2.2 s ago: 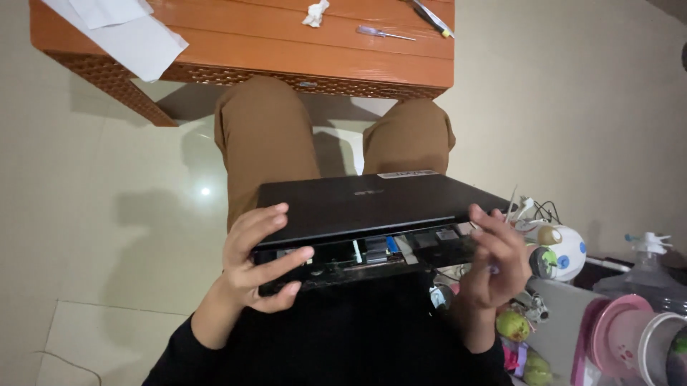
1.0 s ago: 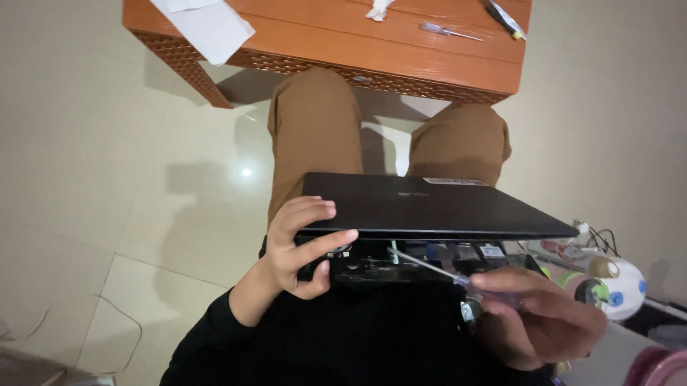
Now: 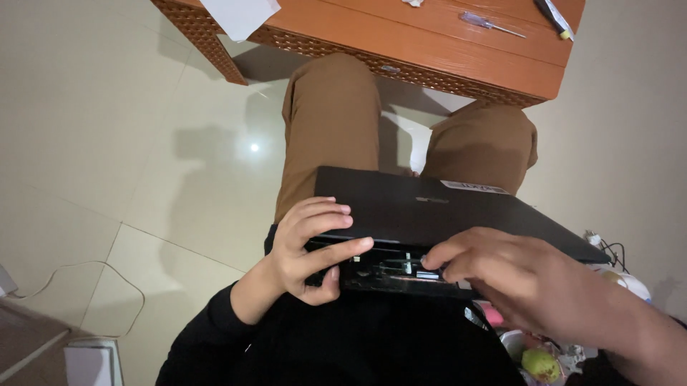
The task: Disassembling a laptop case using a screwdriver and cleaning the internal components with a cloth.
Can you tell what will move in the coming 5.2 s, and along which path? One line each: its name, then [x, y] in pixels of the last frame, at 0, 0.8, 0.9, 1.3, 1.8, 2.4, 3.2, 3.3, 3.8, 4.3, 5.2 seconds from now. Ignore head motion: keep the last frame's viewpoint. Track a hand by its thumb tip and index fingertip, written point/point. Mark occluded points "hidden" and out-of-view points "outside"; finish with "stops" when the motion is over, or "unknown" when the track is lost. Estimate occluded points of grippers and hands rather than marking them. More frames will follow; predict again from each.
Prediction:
black ASUS laptop: [435, 222] [428, 221] [429, 222] [430, 222] [445, 235] [420, 237] [379, 254] [378, 259] [372, 263] [371, 261] [369, 267]
screwdriver with clear purple handle: [416, 264] [414, 259] [415, 259] [418, 259] [670, 150] [494, 59] outside outside hidden hidden hidden
large white tissue sheet: [242, 15] [242, 15] [242, 15] [242, 15] [242, 15] [242, 15] outside [243, 13] [245, 16] [257, 9] [257, 14]
left hand: [340, 273]/[366, 243] [340, 273]/[365, 242] [341, 274]/[367, 244] [342, 272]/[367, 242] [333, 261]/[360, 225] [336, 252]/[365, 208] [339, 258]/[370, 221] [340, 265]/[368, 227] [342, 273]/[372, 235] [339, 273]/[367, 234] [338, 274]/[365, 240]
right hand: [476, 274]/[453, 296] [467, 268]/[454, 266] [468, 271]/[455, 266] [465, 284]/[457, 273] outside [300, 38]/[315, 35] outside outside [258, 1]/[236, 4] outside outside

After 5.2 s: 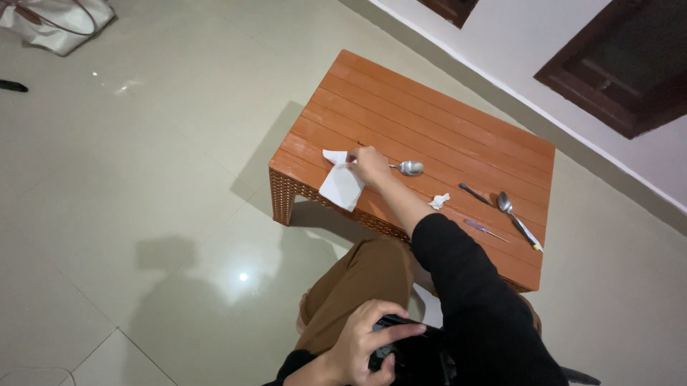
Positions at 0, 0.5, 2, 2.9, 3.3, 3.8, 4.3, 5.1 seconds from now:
black ASUS laptop: [421, 354] [415, 342] [476, 365] [478, 367] [480, 364] [477, 369] [480, 368] [473, 366]
small white tissue: [346, 160] [352, 156] outside outside [449, 362] [459, 377] stops
left hand: [395, 357]/[420, 331] [388, 347]/[413, 319] outside/[437, 358] outside/[412, 385] outside outside/[439, 378] outside/[436, 381] outside
right hand: [351, 166]/[351, 164] [355, 149]/[359, 150] outside [529, 381]/[525, 369] [531, 367]/[527, 352] [532, 380]/[532, 362] [530, 376]/[530, 357] [527, 376]/[525, 358]

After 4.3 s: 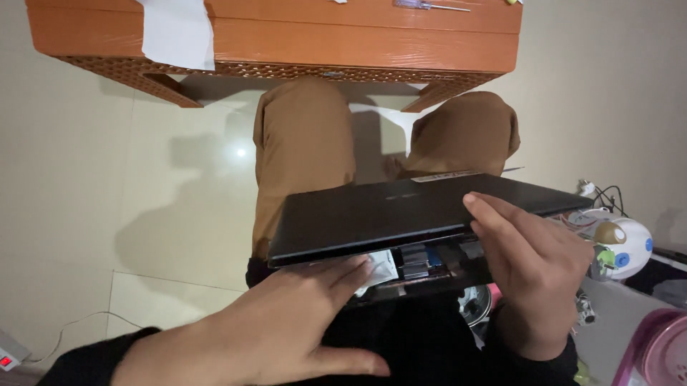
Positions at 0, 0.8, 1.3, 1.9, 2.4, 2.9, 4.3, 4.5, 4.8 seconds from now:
black ASUS laptop: [413, 231] [405, 231] [401, 231] [398, 232] [397, 230] [402, 234] [396, 222] stops
small white tissue: [378, 269] [379, 272] [368, 271] [367, 273] [347, 270] [347, 271] [446, 260] [438, 257] [433, 259]
left hand: [376, 369]/[363, 269] [392, 352]/[387, 264] [373, 350]/[358, 271] [345, 316]/[359, 285] [323, 292]/[348, 257] [314, 280]/[335, 287] [440, 322]/[464, 278] [428, 314]/[444, 274] [417, 318]/[436, 274]
right hand: [478, 215]/[474, 196] [473, 216]/[468, 200] [469, 221]/[466, 200] [468, 219]/[465, 198] [465, 222]/[463, 206] [469, 220]/[465, 201] [463, 219]/[461, 201] stops

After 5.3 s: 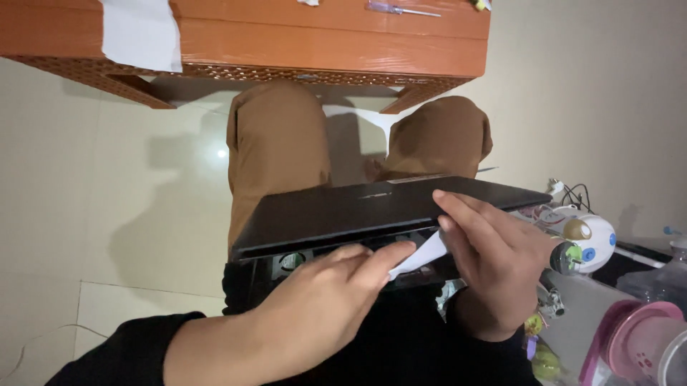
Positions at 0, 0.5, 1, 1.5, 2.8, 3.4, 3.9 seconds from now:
small white tissue: [423, 254] [411, 293] [216, 280] [215, 256] [239, 279] [211, 263] [263, 292]
left hand: [375, 286]/[404, 245] [342, 305]/[388, 280] [219, 320]/[170, 288] [209, 316]/[217, 276] [232, 299]/[252, 270] [199, 277]/[204, 273] [259, 330]/[271, 296]
right hand: [445, 217]/[444, 194] [442, 211]/[444, 194] [451, 226]/[446, 207] [450, 216]/[445, 202] [443, 219]/[434, 201] [442, 219]/[436, 207] [438, 223]/[431, 212]

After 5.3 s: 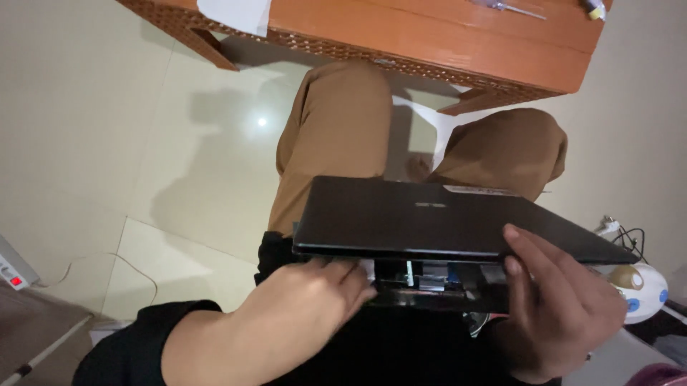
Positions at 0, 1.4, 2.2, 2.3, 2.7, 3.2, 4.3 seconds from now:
black ASUS laptop: [438, 236] [432, 236] [430, 238] [430, 238] [431, 236] [434, 236] [444, 254]
small white tissue: [366, 269] hidden hidden hidden hidden [382, 276] [377, 285]
left hand: [364, 295]/[355, 280] [384, 315]/[372, 266] [395, 350]/[364, 290] [393, 348]/[360, 281] [386, 331]/[350, 277] [378, 330]/[370, 276] [357, 325]/[365, 284]
right hand: [513, 253]/[515, 232] [502, 248]/[508, 226] [500, 250]/[507, 231] [501, 251]/[508, 229] [500, 248]/[508, 229] [504, 246]/[510, 223] [521, 235]/[528, 211]

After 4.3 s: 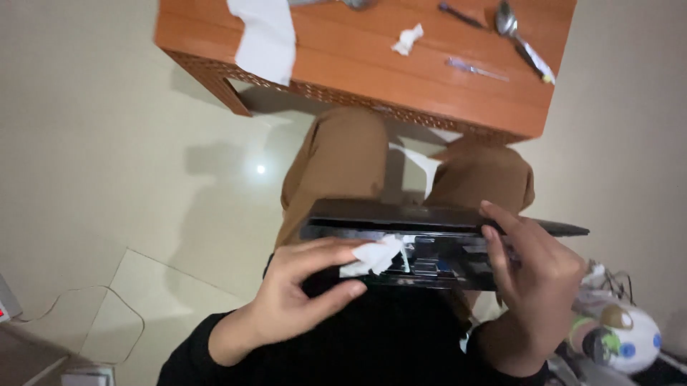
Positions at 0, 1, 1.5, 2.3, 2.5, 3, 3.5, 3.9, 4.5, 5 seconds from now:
black ASUS laptop: [429, 244] [438, 246] [440, 295] [444, 281] [427, 279] [453, 258] [450, 254] [444, 241] [441, 235] [439, 234]
small white tissue: [375, 255] [432, 264] [467, 262] [472, 279] [524, 247] [552, 263] [510, 272] [480, 263] [458, 261] hidden
left hand: [359, 291]/[366, 252] [404, 267]/[402, 255] [440, 270]/[455, 258] [452, 271]/[470, 260] [463, 297]/[471, 280] [432, 286]/[449, 265] [395, 295]/[399, 272] [391, 290]/[400, 270] stops
right hand: [490, 225]/[493, 204] [492, 222]/[506, 189] [466, 253]/[522, 230] [492, 278]/[480, 274] [551, 267]/[552, 270] [570, 285]/[571, 280] [537, 296]/[527, 281] [516, 291]/[499, 270] [477, 318]/[474, 262] [466, 343]/[457, 257]

